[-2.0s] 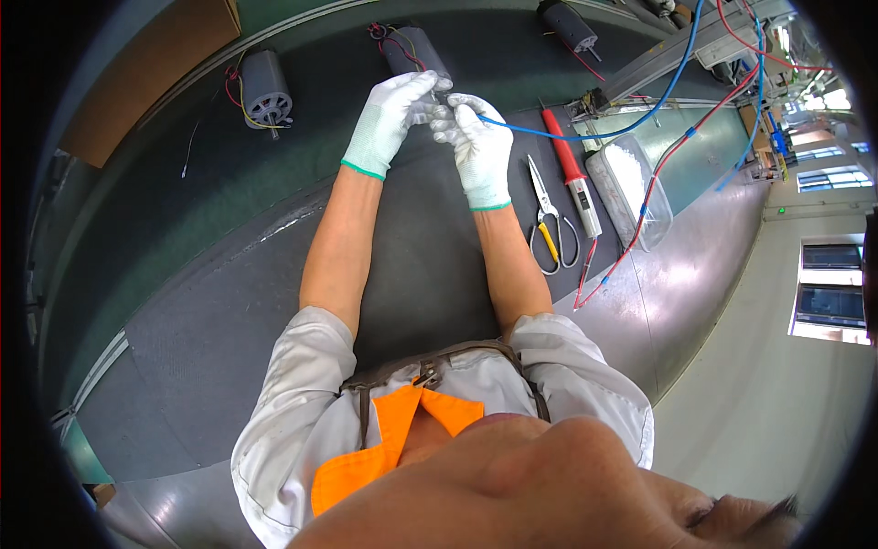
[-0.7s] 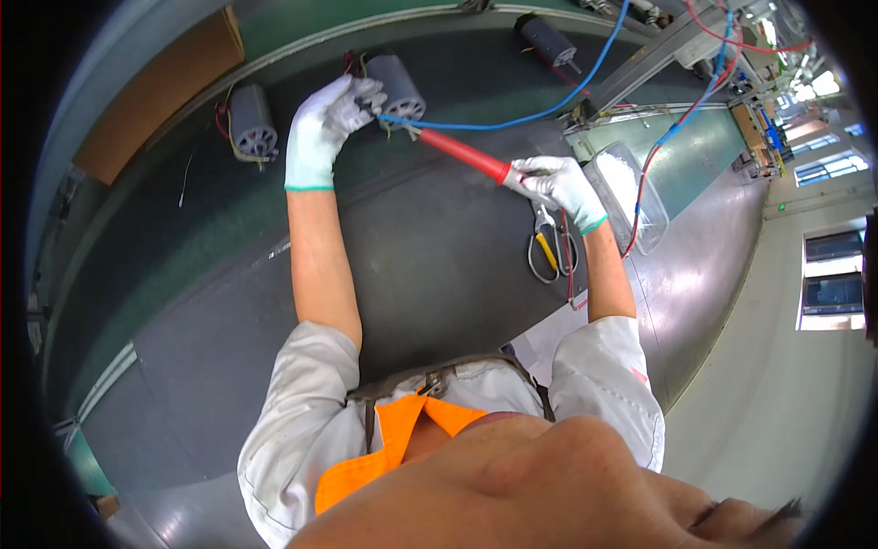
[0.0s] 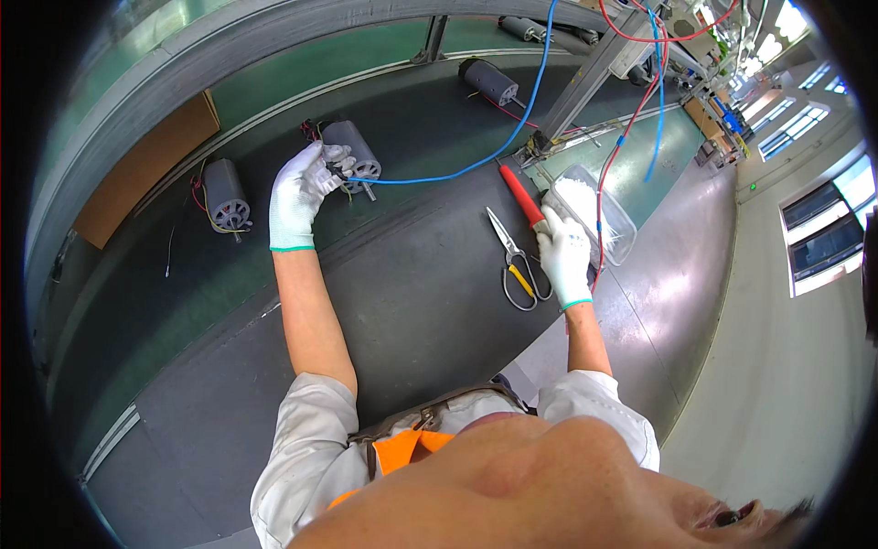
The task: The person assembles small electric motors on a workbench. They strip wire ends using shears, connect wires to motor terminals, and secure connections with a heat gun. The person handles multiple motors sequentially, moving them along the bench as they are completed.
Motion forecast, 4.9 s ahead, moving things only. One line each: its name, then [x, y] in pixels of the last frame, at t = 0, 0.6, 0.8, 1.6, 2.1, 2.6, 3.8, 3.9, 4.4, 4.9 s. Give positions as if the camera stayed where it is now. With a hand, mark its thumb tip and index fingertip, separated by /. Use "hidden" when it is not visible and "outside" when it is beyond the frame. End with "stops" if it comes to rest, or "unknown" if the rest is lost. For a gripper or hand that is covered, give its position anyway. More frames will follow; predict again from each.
blue test lead with clip: [473, 166] [504, 196] [568, 156] stops
grey motor with wires: [490, 81] [490, 81] [490, 81] [484, 85] [427, 246] [385, 344] [406, 346] [407, 352] [413, 364] [409, 354]
grey motor with wires: [351, 154] [333, 174] stops
left hand: [311, 143]/[331, 148] [288, 152]/[277, 159] [356, 128]/[338, 112] [445, 181]/[441, 169] [408, 198]/[395, 174] [333, 295]/[332, 284] [370, 302]/[362, 298] [367, 313]/[361, 306] [369, 323]/[364, 319] [371, 312]/[363, 312]
right hand: [538, 233]/[545, 203] [482, 214]/[471, 213] [463, 241]/[465, 245] [498, 107]/[507, 101] [453, 281]/[453, 263] [416, 298]/[380, 266] [603, 194]/[600, 188] [584, 186]/[584, 178] [582, 175]/[586, 172] [596, 174]/[596, 165]

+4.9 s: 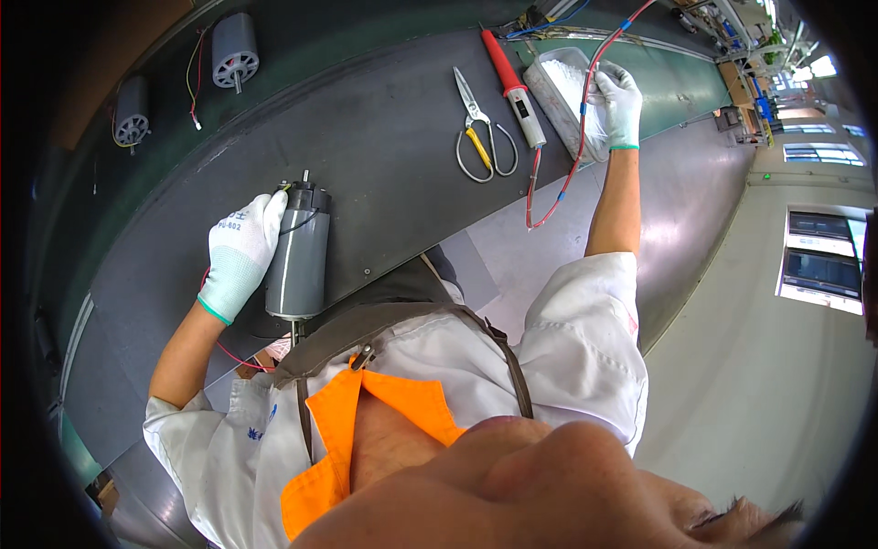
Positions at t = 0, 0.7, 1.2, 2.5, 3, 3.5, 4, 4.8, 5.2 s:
yellow-handled shears: [477, 124] [477, 124] [477, 124] [477, 124] [477, 124] [477, 124] [477, 124] [461, 114] [474, 194]
grey motor with wires: [299, 255] [292, 249] [291, 260] [304, 259] [309, 264] [322, 256] [322, 261] [309, 263] [303, 258]
white cable tie: [598, 82] [420, 178] [272, 223] [303, 176] [318, 176] [334, 176] [334, 158] [328, 133] [324, 133]
left hand: [276, 202]/[272, 203] [267, 194]/[247, 238] [252, 188]/[263, 233] [289, 193]/[296, 191] [306, 186]/[314, 177] [310, 203]/[309, 177] [321, 207]/[320, 200] [313, 205]/[308, 179] [333, 126]/[345, 154]
right hand: [598, 72]/[599, 65] [473, 127]/[458, 118] [303, 242]/[292, 232] [316, 168]/[311, 133] [320, 176]/[305, 165] [362, 146]/[354, 151] [357, 117]/[330, 133] [461, 132]/[468, 110] [496, 227]/[499, 180]

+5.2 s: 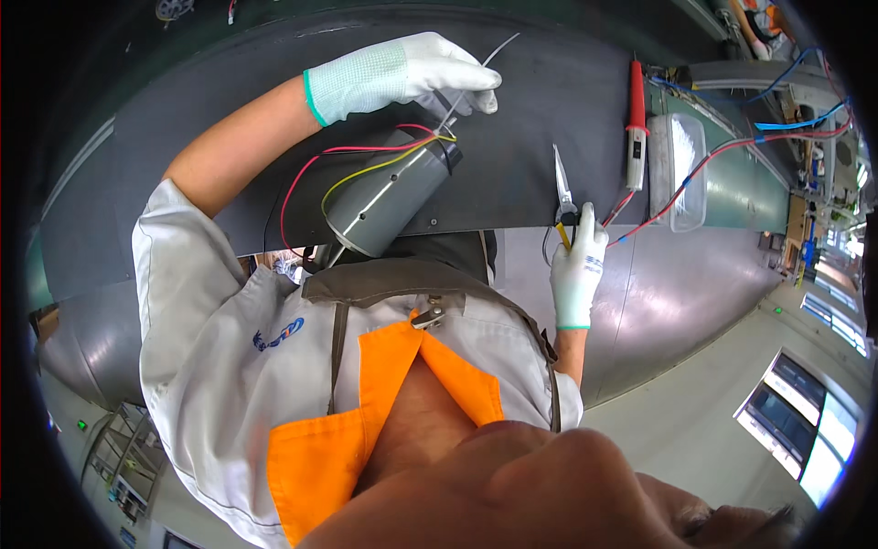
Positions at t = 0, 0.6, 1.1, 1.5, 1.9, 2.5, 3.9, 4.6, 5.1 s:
blue test lead with clip: [734, 100] [734, 100] [734, 100] [734, 100] [734, 100] [683, 40] [698, 131] [698, 154] [679, 86]
yellow-handled shears: [565, 206] [481, 167] [546, 147] [579, 143] stops
grey motor with wires: [392, 192] [392, 192] [392, 192] [403, 185] outside outside stops
white cable tie: [476, 75] [475, 88] [230, 248] hidden hidden hidden hidden hidden hidden
left hand: [497, 76]/[485, 107] [506, 61]/[530, 64] [253, 216]/[263, 188] [378, 196]/[378, 134] outside [472, 49]/[501, 75] [457, 3]/[496, 13] [472, 14]/[510, 27] [457, 8]/[502, 21]
right hand: [564, 243]/[590, 204] [477, 207]/[497, 143] [556, 174]/[573, 135] [441, 180]/[426, 200] [483, 29]/[489, 16] [638, 69]/[648, 59] [510, 58]/[527, 22] [499, 63]/[526, 24] [632, 147]/[656, 133]

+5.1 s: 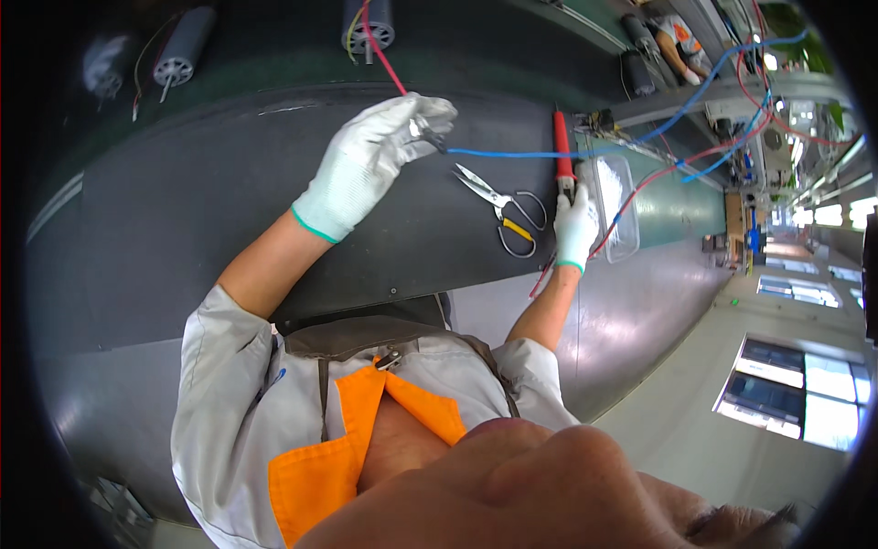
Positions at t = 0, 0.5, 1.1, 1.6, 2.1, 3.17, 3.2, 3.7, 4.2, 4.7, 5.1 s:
red and white test probe: [564, 158] [418, 88] [518, 130] [563, 173] stops
blue test lead with clip: [590, 154] [614, 163] [613, 148] [612, 161] [598, 132] stops
left hand: [398, 95]/[437, 104] [398, 104]/[436, 106] [401, 98]/[430, 112] [357, 96]/[371, 119] [433, 124]/[431, 83] [462, 131]/[466, 115] [463, 133]/[467, 116] [453, 130]/[463, 118] [445, 132]/[457, 120] [442, 129]/[457, 119] unknown
right hand: [559, 194]/[581, 176] [469, 139]/[467, 115] [528, 167]/[535, 152] [458, 187]/[429, 165] [420, 144]/[406, 140] [517, 103]/[509, 90] [519, 103]/[511, 91] [512, 99]/[504, 88] [505, 101]/[496, 89] stops

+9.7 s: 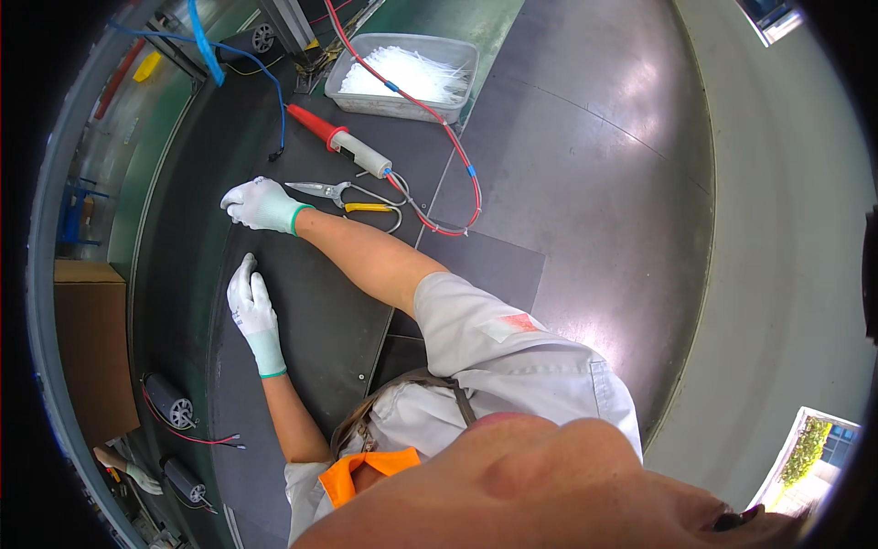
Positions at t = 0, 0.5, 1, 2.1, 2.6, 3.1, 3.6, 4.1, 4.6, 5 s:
left hand: [254, 278]/[250, 258] [255, 277]/[251, 256] [258, 277]/[254, 256] [260, 268]/[258, 249] [261, 263]/[257, 243] [259, 255]/[254, 237] stops
right hand: [234, 211]/[227, 212] [234, 211]/[229, 211] [238, 208]/[232, 205] [243, 202]/[237, 202] [243, 198]/[234, 195] stops

